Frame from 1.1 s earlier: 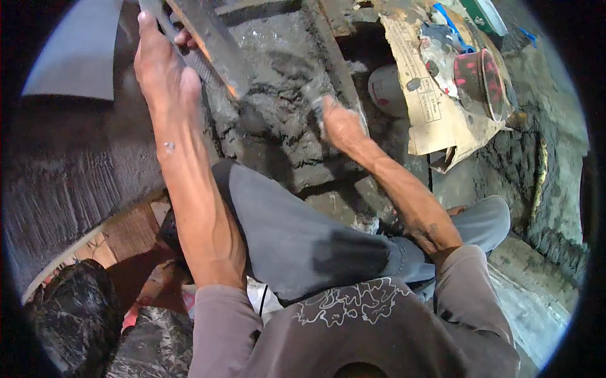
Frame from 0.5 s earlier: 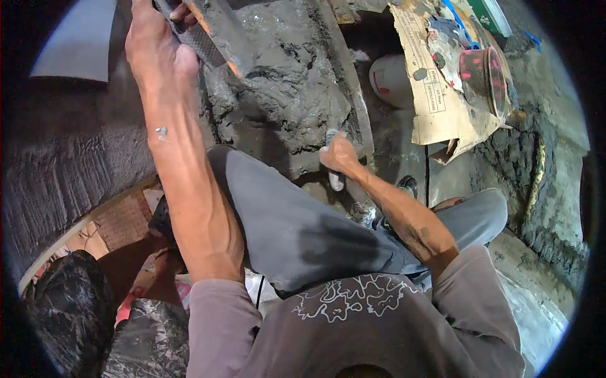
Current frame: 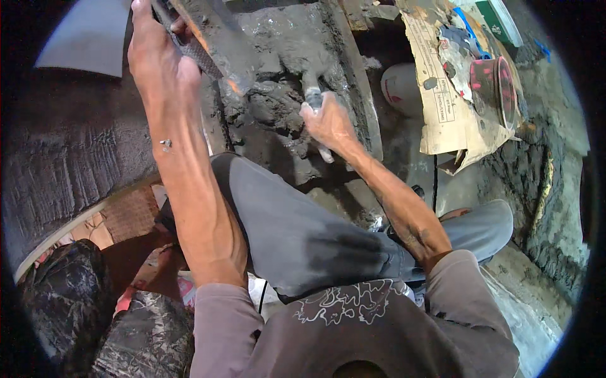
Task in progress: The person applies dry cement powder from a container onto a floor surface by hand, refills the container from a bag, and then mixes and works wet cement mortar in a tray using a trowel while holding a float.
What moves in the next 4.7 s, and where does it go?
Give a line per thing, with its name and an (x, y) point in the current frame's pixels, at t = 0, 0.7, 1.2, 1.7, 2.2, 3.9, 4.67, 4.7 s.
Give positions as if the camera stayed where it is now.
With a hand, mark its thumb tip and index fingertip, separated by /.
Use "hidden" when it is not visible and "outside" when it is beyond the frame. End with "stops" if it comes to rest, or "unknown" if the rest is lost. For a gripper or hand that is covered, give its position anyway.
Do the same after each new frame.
wooden plastering float: (210, 38) (245, 30) (246, 34) (228, 40) (203, 48) (218, 51) (198, 56) (203, 54)
mortar-covered trowel: (312, 90) (360, 110) (352, 161) (328, 157) (300, 118) (341, 115) (319, 123) (321, 121)
left hand: (141, 1)/outside outside outside outside (134, 10)/outside outside (123, 9)/outside (127, 11)/outside
right hand: (307, 109)/(323, 106) (354, 129)/(371, 126) (340, 167)/(357, 170) (315, 161)/(327, 170) (298, 110)/(291, 125) (354, 131)/(362, 117) (343, 124)/(348, 111) (344, 122)/(349, 109)

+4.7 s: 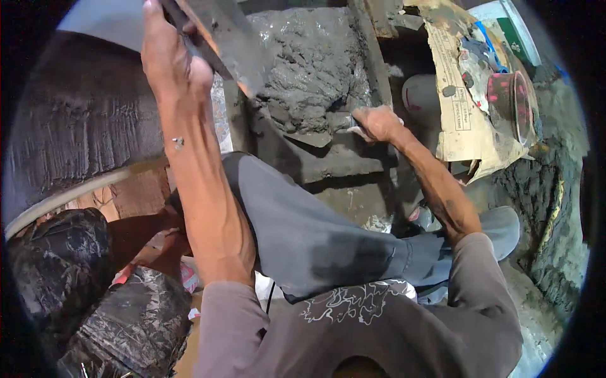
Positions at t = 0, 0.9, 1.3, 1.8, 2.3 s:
wooden plastering float: (223, 42) (219, 21) (234, 13) outside outside
mortar-covered trowel: (333, 123) (326, 99) (356, 70) (359, 84) (329, 112)
right hand: (355, 125)/(361, 113) (341, 99)/(353, 89) (359, 77)/(368, 81) (353, 78)/(358, 97) (337, 109)/(351, 117)

